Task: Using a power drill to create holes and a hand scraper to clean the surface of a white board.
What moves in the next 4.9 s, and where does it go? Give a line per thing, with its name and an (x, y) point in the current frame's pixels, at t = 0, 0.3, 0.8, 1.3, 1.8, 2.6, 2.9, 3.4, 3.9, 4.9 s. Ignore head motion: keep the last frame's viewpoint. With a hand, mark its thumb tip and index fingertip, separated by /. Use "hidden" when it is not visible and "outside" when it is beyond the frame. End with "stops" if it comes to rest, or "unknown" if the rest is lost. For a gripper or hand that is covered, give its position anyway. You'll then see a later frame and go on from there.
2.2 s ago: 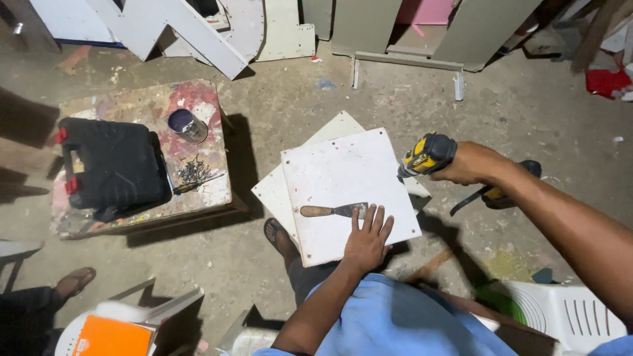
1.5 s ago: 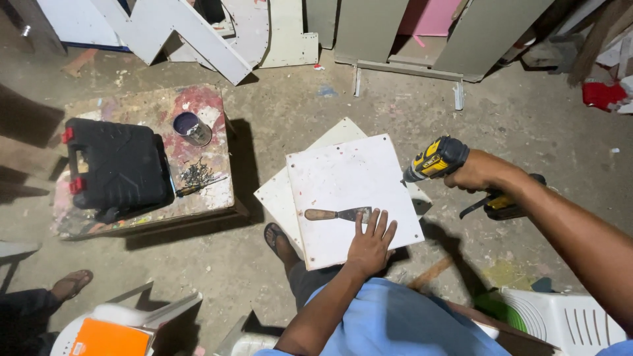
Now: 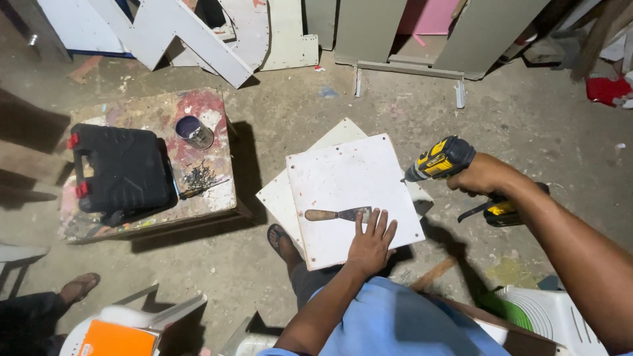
yellow and black cordless drill: (445, 160) (447, 162) (449, 160) (464, 162) (473, 136) (424, 116) (424, 118) (409, 106) (418, 113) (428, 124)
left hand: (394, 251)/(395, 223) (394, 251)/(395, 223) (402, 242)/(394, 215) (404, 186)/(398, 180) (407, 180)/(406, 183) (407, 201)/(399, 199) (402, 203)/(398, 200) stops
right hand: (450, 184)/(460, 190) (452, 186)/(463, 192) (454, 183)/(465, 189) (469, 190)/(467, 183) (470, 164)/(463, 158) (425, 141)/(430, 143) (425, 143)/(429, 144) (419, 125)/(428, 127) (425, 136)/(429, 137) (429, 147)/(432, 149)

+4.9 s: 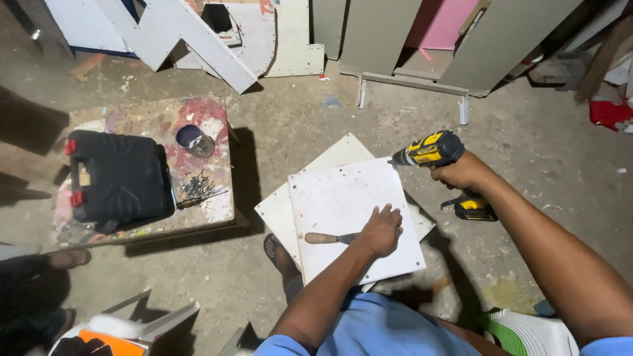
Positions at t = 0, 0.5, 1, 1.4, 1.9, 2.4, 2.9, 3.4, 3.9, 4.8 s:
yellow and black cordless drill: (435, 151) (432, 147) (429, 142) (431, 136) (428, 135) (432, 140) (455, 151) (441, 157) (398, 239) (346, 267)
left hand: (402, 227)/(399, 225) (402, 226)/(399, 224) (402, 227)/(398, 225) (402, 227)/(398, 224) (401, 225)/(397, 226) (374, 185)/(379, 182) (402, 172)/(402, 171) (324, 198)/(331, 200) (331, 254)/(319, 236) (318, 230)/(325, 236)
right hand: (435, 175)/(439, 177) (432, 173)/(436, 176) (432, 168)/(436, 171) (435, 163)/(438, 163) (435, 159)/(438, 160) (438, 163)/(443, 166) (455, 174)/(459, 177) (440, 185)/(439, 182) (405, 268)/(409, 233) (348, 277)/(344, 249)

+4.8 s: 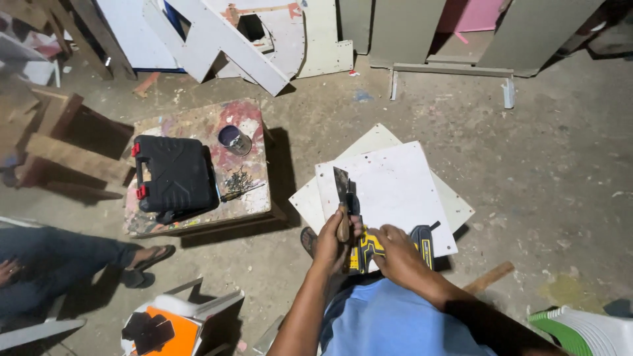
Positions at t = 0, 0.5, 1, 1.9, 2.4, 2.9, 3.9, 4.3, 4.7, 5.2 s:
yellow and black cordless drill: (374, 249) (353, 234) stops
wooden-handled metal scraper: (343, 205) (452, 199) (447, 210) (442, 204) (444, 194) (438, 188) (443, 188) (459, 188) (453, 186) (446, 200)
left hand: (342, 211)/(350, 216) (450, 236)/(434, 229) (423, 206)/(417, 180) (421, 206)/(418, 178) (424, 203)/(419, 177) stops
right hand: (374, 257)/(370, 230) (442, 193)/(439, 194) (441, 193)/(446, 197) (432, 193)/(434, 198) (433, 189)/(433, 203) (438, 185)/(443, 186) (449, 197)/(450, 196) (448, 196)/(444, 193) (436, 197)/(444, 203) (438, 189)/(434, 198)

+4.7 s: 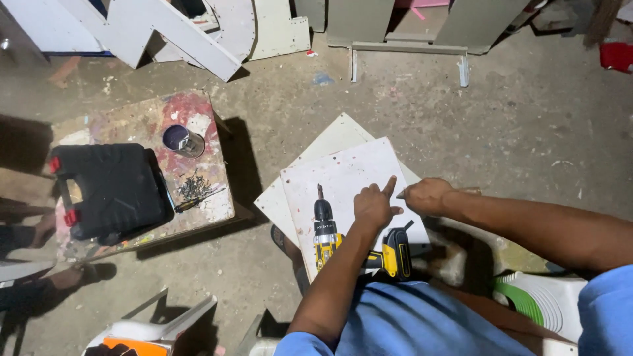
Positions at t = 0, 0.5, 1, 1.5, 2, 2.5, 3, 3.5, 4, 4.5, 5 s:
wooden-handled metal scraper: (430, 194) (427, 212) (417, 192) (428, 206) (448, 202) (424, 213) (419, 211) (419, 199) (444, 211) (438, 203) (435, 194)
right hand: (409, 197)/(417, 201) (411, 191)/(409, 201) (405, 188)/(409, 187) (406, 189)/(405, 195) (444, 175)/(439, 185) (410, 193)/(413, 196) (405, 192)/(408, 197) (406, 191)/(408, 187) (431, 186)/(429, 190) (427, 203)/(421, 195) (412, 202)/(414, 202)

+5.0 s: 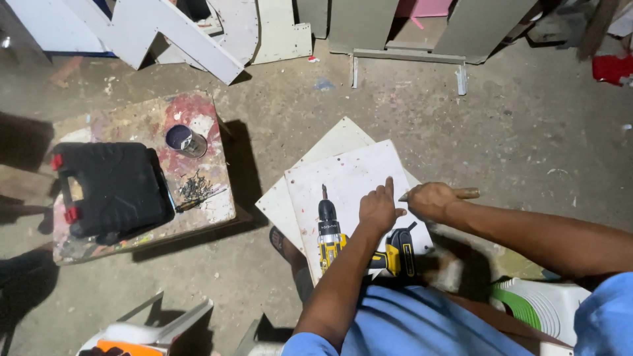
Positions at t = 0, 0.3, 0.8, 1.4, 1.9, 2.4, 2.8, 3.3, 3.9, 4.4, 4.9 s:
wooden-handled metal scraper: (435, 196) (433, 195) (427, 214) (418, 201) (467, 217) (427, 214) (432, 212) (422, 200) (421, 206) (454, 239) (381, 189)
left hand: (406, 210)/(388, 180) (405, 210)/(387, 179) (402, 213)/(385, 182) (405, 211)/(387, 180) (402, 214)/(403, 193) (399, 211)/(393, 185) (400, 212)/(393, 185) (404, 211)/(387, 179) (401, 210)/(384, 178) (399, 213)/(402, 191) (336, 234)/(334, 216)
right hand: (413, 203)/(414, 204) (412, 200)/(415, 203) (407, 195)/(407, 204) (401, 193)/(405, 198) (464, 187)/(458, 194) (417, 209)/(418, 203) (418, 209)/(418, 202) (408, 198)/(412, 202) (405, 200)/(410, 207) (449, 219)/(442, 223) (372, 188)/(367, 174)

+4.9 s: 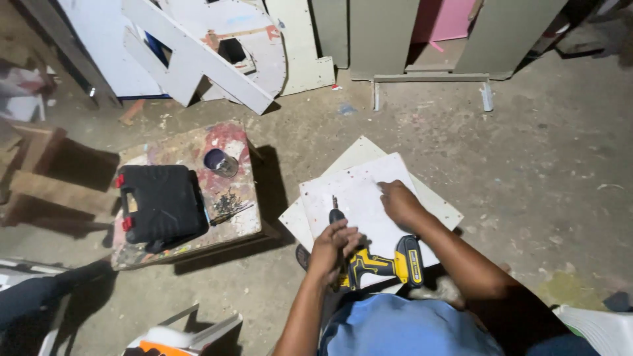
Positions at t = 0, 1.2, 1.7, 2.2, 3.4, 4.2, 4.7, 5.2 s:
yellow and black cordless drill: (370, 264) (469, 246) (484, 278) (480, 278) (456, 243) (445, 174) (449, 176) (449, 177)
wooden-handled metal scraper: (392, 196) (369, 203) stops
left hand: (347, 236)/(346, 221) (359, 247)/(359, 236) (385, 227)/(390, 225) (391, 227)/(395, 224) (419, 214)/(426, 208) (446, 156)/(443, 154) (450, 161)/(444, 162) (449, 162)/(444, 163)
right hand: (383, 195)/(379, 183) (452, 281)/(449, 268) (463, 302)/(458, 289) (453, 318)/(461, 300) (454, 290)/(457, 243) (453, 196)/(461, 202) (454, 197)/(464, 205) (456, 196)/(464, 206)

